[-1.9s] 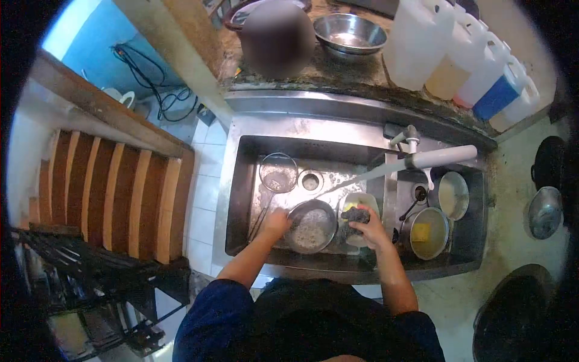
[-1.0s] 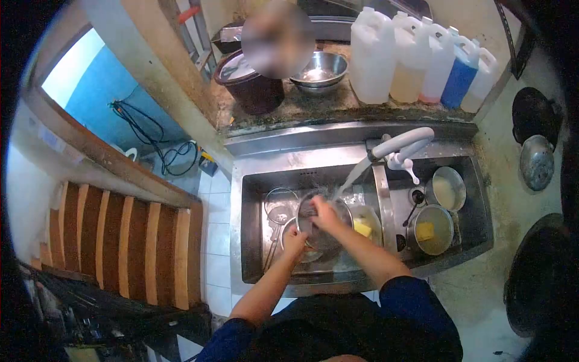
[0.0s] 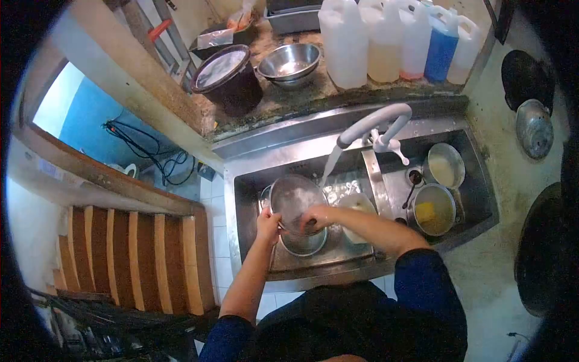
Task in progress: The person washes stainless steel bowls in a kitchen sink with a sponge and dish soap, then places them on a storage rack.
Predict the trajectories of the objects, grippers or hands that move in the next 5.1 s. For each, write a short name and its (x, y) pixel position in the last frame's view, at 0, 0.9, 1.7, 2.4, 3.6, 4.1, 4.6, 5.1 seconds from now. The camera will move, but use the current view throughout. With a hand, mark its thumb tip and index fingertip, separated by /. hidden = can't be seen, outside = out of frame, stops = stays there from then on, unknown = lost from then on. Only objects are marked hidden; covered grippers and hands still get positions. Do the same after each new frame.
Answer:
wide shallow steel bowl: (297, 204) (290, 195) (304, 201) (290, 201) (298, 43) (287, 56) stops
deep steel bowl: (303, 239) (303, 239) (303, 239) (303, 239) (303, 239) (303, 239) (310, 234) (286, 203)
dark steel wool scrubber: (308, 223) (343, 203) (336, 199) (329, 194) (370, 235) (367, 236) (361, 237) (330, 215)
left hand: (283, 217)/(283, 209) (278, 219)/(262, 207) (269, 193)/(284, 198) (254, 203)/(268, 197) (310, 49)/(300, 40) (293, 176)/(287, 168) (291, 235)/(289, 232) (269, 219)/(269, 212)
right hand: (312, 226)/(302, 223) (352, 192)/(353, 187) (288, 246)/(279, 245) (320, 194)/(326, 190) (368, 233)/(370, 229) (374, 225)/(374, 224) (366, 224)/(366, 222) (326, 219)/(328, 203)

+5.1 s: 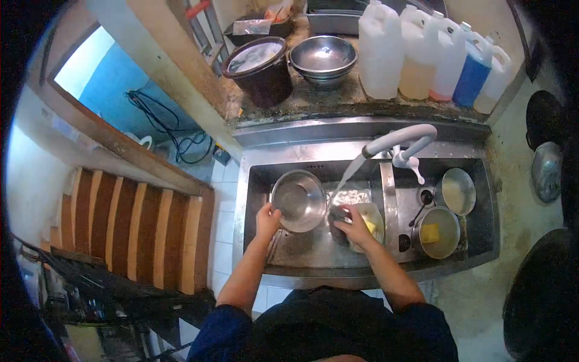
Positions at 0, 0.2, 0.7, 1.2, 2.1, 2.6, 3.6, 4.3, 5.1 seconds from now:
deep steel bowl: (299, 201) (322, 214) (306, 204) (310, 217) (328, 205) (326, 205) (313, 200) (333, 205) (334, 209)
dark steel wool scrubber: (339, 220) (314, 199) (302, 223) (323, 231) (326, 215) hidden hidden hidden (367, 241)
left hand: (279, 213)/(280, 207) (300, 227)/(300, 222) (293, 225)/(292, 216) (296, 230)/(294, 221) (310, 204)/(310, 206) (314, 208)/(312, 212) (277, 210)/(294, 203) (303, 203)/(318, 206) (320, 230)/(318, 224)
right hand: (336, 223)/(340, 208) (312, 209)/(316, 195) (308, 231)/(301, 219) (327, 241)/(318, 226) (324, 210)/(327, 202) (336, 181)/(337, 176) (325, 242)/(325, 231) (348, 208)/(344, 205) (367, 228)/(364, 225)

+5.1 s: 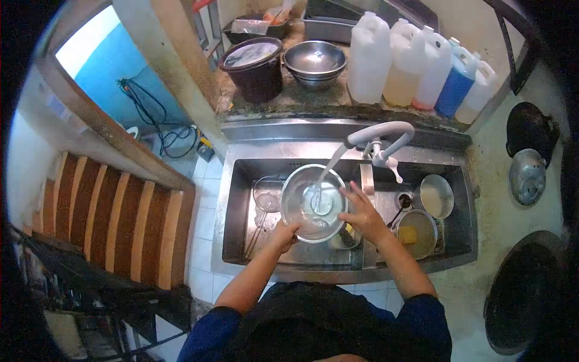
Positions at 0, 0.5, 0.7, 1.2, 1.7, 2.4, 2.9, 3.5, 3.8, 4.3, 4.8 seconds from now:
deep steel bowl: (315, 203) (304, 217) (288, 220) (280, 218) (280, 215) (280, 229) (282, 220) (285, 219) (293, 228) (295, 220) (281, 211)
dark steel wool scrubber: (346, 235) (346, 235) (342, 219) (286, 197) (301, 204) (409, 161) (290, 222) (318, 215) (291, 211) (294, 218) (327, 213)
left hand: (301, 223)/(298, 217) (288, 220)/(289, 223) (262, 219)/(272, 221) (260, 217)/(265, 220) (261, 214)/(263, 221) (253, 223)/(255, 236) (271, 220)/(272, 227) (252, 226)/(255, 236) (275, 218)/(276, 216) (273, 216)/(271, 223) (240, 208)/(259, 209)
right hand: (346, 219)/(343, 216) (337, 203)/(337, 196) (338, 227)/(339, 215) (290, 204)/(289, 194) (306, 191)/(304, 193) (410, 141)/(402, 148) (296, 209)/(297, 205) (315, 190)/(310, 191) (287, 212)/(288, 202) (293, 206)/(288, 193) (311, 208)/(310, 199)

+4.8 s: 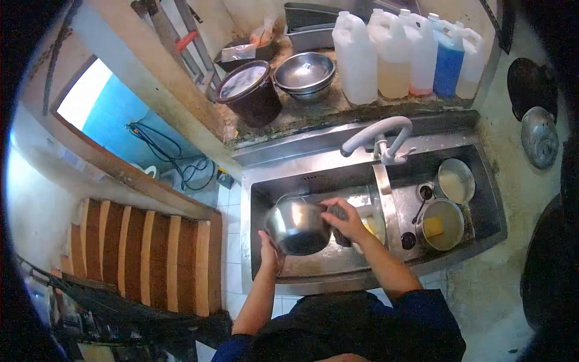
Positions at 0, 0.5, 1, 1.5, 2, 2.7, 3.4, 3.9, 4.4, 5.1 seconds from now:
deep steel bowl: (298, 227) (298, 231) (307, 233) (312, 258) (292, 227) (354, 196) (346, 209) (324, 203) (235, 215) (234, 232)
dark steel wool scrubber: (339, 222) (325, 212) (290, 218) (316, 223) (368, 224) stops
left hand: (259, 230)/(278, 228) (286, 253)/(292, 246) (291, 260)/(293, 250) (290, 275)/(285, 249) (285, 253)/(279, 241) (317, 202)/(336, 206) (309, 204)/(320, 203) (292, 200)/(314, 203) (230, 230)/(221, 217) (222, 244)/(225, 240)
right hand: (325, 219)/(322, 211) (314, 211)/(318, 200) (274, 231)/(275, 219) (323, 239)/(317, 242) (407, 172)/(406, 163) (376, 219)/(371, 199) (368, 186)/(360, 188) (337, 218)/(330, 212) (272, 142)/(274, 141) (302, 65)/(303, 62)

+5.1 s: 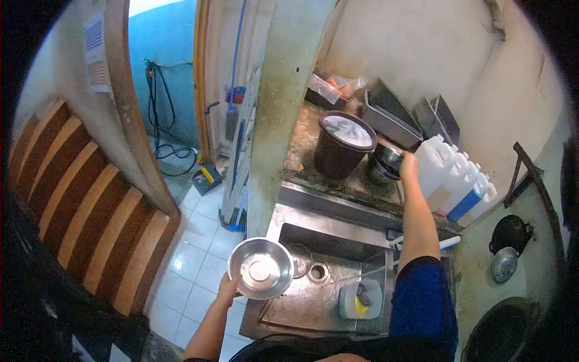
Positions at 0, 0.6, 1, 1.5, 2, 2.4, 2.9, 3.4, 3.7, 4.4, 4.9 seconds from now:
wide shallow steel bowl: (389, 154) (362, 250) (376, 271) (369, 271) (348, 284) (346, 288) (364, 280) (364, 289) (366, 286) (360, 282) (360, 288)
dark steel wool scrubber: (363, 294) (363, 294) (362, 293) (361, 291) (361, 289) (367, 280) (357, 288) (357, 290) (356, 295) (354, 291) (365, 272)
left hand: (239, 275)/(238, 270) (226, 270)/(226, 267) (226, 276)/(212, 268) (363, 276)/(364, 274) (343, 291)/(342, 291) (342, 293)/(338, 294) (361, 288)/(356, 292) (366, 291)/(358, 294) (370, 291)/(358, 295) (352, 279)/(352, 285) (350, 281)/(345, 286)
right hand: (404, 158)/(403, 155) (391, 266)/(391, 261) (395, 288)/(393, 288) (384, 284)/(380, 284) (365, 290)/(364, 286) (373, 282)/(376, 280) (372, 283)/(375, 280) (374, 282)/(378, 280) (376, 285)/(380, 284) (378, 286)/(385, 282) (380, 274)/(386, 271)

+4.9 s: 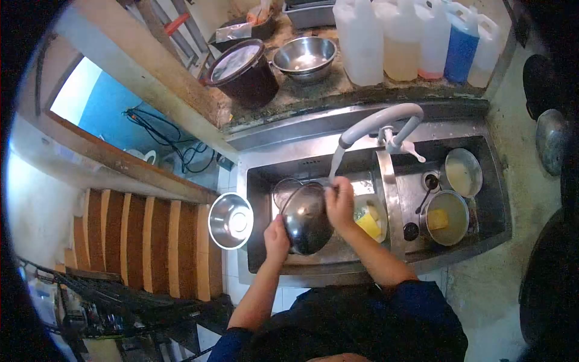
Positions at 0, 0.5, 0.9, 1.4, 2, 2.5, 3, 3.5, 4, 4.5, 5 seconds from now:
wide shallow steel bowl: (307, 218) (316, 204) (336, 196) (311, 198) (218, 202) (227, 221) stops
deep steel bowl: (305, 57) (305, 57) (305, 57) (305, 57) (305, 57) (305, 53) (266, 74) (351, 188) (343, 191) (333, 203) (328, 200)
dark steel wool scrubber: (332, 192) (345, 198) (354, 202) (364, 207) (364, 207) (364, 207) (364, 207) hidden hidden hidden hidden
left hand: (276, 215)/(285, 220) (281, 207)/(293, 201) (313, 208)/(325, 209) (301, 222)/(298, 200) (206, 228)/(198, 217) (209, 237)/(203, 233) (195, 239)/(185, 236) (293, 204)/(296, 196) (315, 194)/(325, 193) (309, 202)/(329, 201) (306, 222)/(311, 218)
right hand: (324, 196)/(329, 191) (350, 197)/(346, 194) (341, 231)/(333, 226) (379, 200)/(377, 184) (274, 194)/(276, 188) (291, 64)/(294, 61) (266, 103)/(269, 95) (378, 194)/(364, 191) (328, 216)/(323, 199) (357, 199)/(350, 189) (350, 223)/(339, 218)

